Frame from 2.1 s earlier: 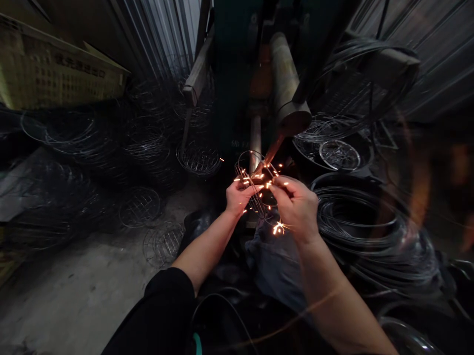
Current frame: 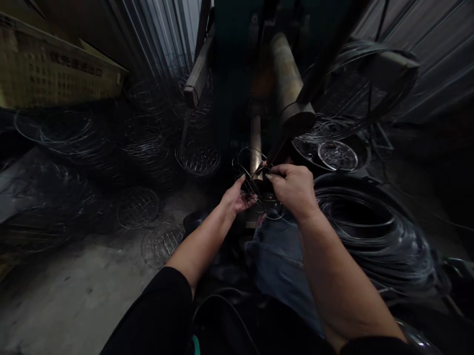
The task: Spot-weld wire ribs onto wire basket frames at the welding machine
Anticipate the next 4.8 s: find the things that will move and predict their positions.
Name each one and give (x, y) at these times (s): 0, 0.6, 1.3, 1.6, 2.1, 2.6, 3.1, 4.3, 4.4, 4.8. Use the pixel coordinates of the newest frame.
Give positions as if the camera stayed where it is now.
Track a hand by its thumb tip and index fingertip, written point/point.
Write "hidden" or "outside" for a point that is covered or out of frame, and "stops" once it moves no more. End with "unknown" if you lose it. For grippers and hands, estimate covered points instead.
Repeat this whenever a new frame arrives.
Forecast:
round wire basket frame: (257, 183) (265, 190) (259, 182) (260, 187) (265, 191) (263, 185) (257, 180) (264, 191) (264, 192) (259, 184)
left hand: (243, 175)/(251, 188) (262, 208)/(258, 186) (260, 195)/(247, 172) (258, 197)/(247, 174) (260, 202)/(250, 178) (258, 196)/(247, 176) (256, 184)/(247, 174) (247, 179)/(245, 186) (247, 179)/(245, 186) (245, 177)/(243, 181)
right hand: (269, 173)/(264, 173) (286, 216)/(284, 216) (279, 183)/(273, 184) (280, 192)/(279, 191) (280, 210)/(280, 210) (282, 204)/(280, 203) (272, 174)/(266, 176) (278, 191)/(278, 185) (279, 191)/(278, 185) (272, 191)/(273, 184)

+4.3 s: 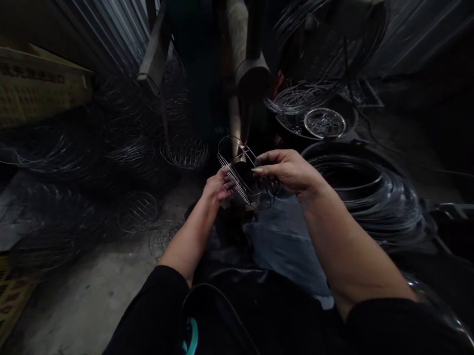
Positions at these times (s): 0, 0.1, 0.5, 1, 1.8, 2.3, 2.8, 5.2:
right hand: (251, 169)/(255, 164) (252, 170)/(255, 164) (248, 171)/(250, 164) (246, 163)/(251, 157) (254, 163)/(260, 157) (253, 158)/(260, 153) (233, 212)/(223, 200) unknown

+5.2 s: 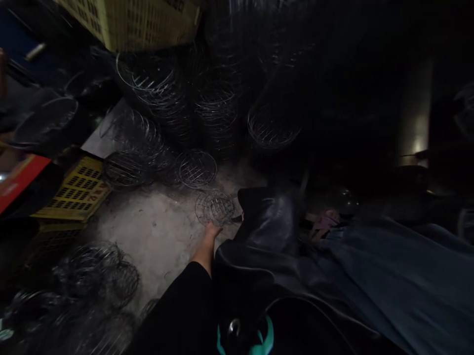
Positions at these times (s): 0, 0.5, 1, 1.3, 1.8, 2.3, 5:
round wire basket frame: (215, 209) (216, 210) (215, 195) (284, 169) (374, 241) (368, 227) (382, 232)
left hand: (223, 228)/(215, 221) (234, 227)/(230, 218) (207, 196)/(206, 193) (267, 218)/(281, 206) (365, 251)/(370, 198) (365, 234)/(370, 184) unknown

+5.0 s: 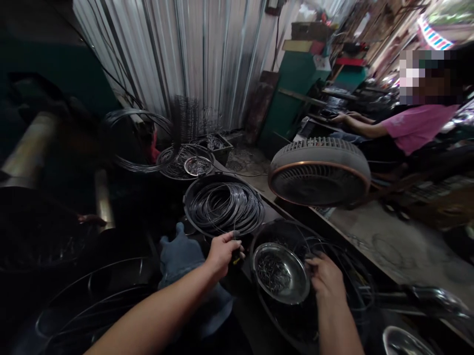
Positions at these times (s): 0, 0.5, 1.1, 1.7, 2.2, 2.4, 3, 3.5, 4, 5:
round wire basket frame: (104, 306) (104, 306) (104, 313) (101, 274) (114, 251) (114, 248) (110, 239) (107, 238) (110, 235) (119, 232)
thin wire ring: (273, 248) (187, 254) (78, 307) (72, 266) (94, 243) (94, 239) (91, 232) (88, 233) (93, 227) (110, 228)
left hand: (245, 239)/(241, 234) (152, 295)/(158, 277) (75, 343)/(61, 306) (54, 309)/(48, 273) (75, 279)/(79, 258) (75, 273)/(80, 259) (75, 260)/(74, 250) (72, 261)/(73, 251) (75, 256)/(74, 246) (106, 265)/(87, 252)
right hand: (303, 254)/(311, 249) (209, 229)/(204, 224) (84, 294)/(80, 294) (85, 266)/(97, 257) (113, 241)/(121, 235) (113, 236)/(122, 232) (110, 223)/(121, 222) (108, 223)/(119, 223) (111, 219)/(121, 218) (141, 221)/(148, 210)

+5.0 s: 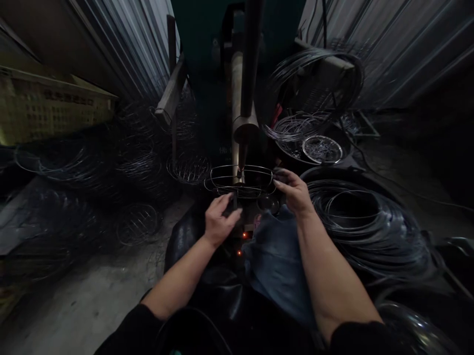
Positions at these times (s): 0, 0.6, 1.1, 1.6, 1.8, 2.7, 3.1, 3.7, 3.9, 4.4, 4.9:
round wire basket frame: (241, 182) (244, 193) (235, 189) (242, 195) (238, 191) (243, 192) (242, 193) (241, 189) (245, 191) (237, 187) (241, 190)
thin wire ring: (243, 177) (250, 185) (240, 181) (247, 188) (243, 184) (249, 186) (248, 186) (246, 183) (250, 185) (243, 181) (247, 184)
left hand: (236, 206)/(228, 189) (245, 200)/(232, 185) (240, 195)/(231, 184) (236, 195)/(232, 192) (233, 189)/(230, 189) (238, 203)/(232, 187) (245, 204)/(235, 184) (244, 199)/(233, 180) (243, 202)/(232, 182) (238, 191)/(231, 180) (241, 195)/(235, 185)
right hand: (275, 184)/(279, 176) (262, 198)/(260, 198) (255, 184)/(255, 186) (262, 212)/(262, 208) (254, 202)/(253, 201) (266, 213)/(267, 209) (260, 204)/(257, 204) (254, 193)/(254, 191) (262, 212)/(267, 205) (252, 192)/(251, 194) (258, 201)/(261, 197)

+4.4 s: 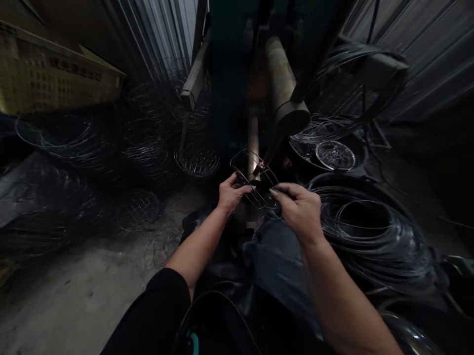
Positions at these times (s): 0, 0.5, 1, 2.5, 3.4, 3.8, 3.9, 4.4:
round wire basket frame: (256, 183) (259, 187) (255, 185) (256, 186) (261, 191) (261, 188) (258, 187) (257, 193)
thin wire ring: (262, 177) (266, 181) (262, 178) (263, 180) (269, 186) (268, 183) (265, 182) (265, 188)
left hand: (255, 187)/(246, 175) (257, 192)/(250, 181) (249, 183)/(246, 184) (241, 180)/(249, 192) (257, 209)/(253, 189) (256, 204)/(249, 181) stops
right hand: (274, 191)/(272, 192) (280, 200)/(282, 197) (279, 191)/(275, 192) (271, 183)/(268, 184) (283, 220)/(280, 218) (277, 196)/(273, 189) (276, 197)/(272, 191) (273, 207)/(272, 202)

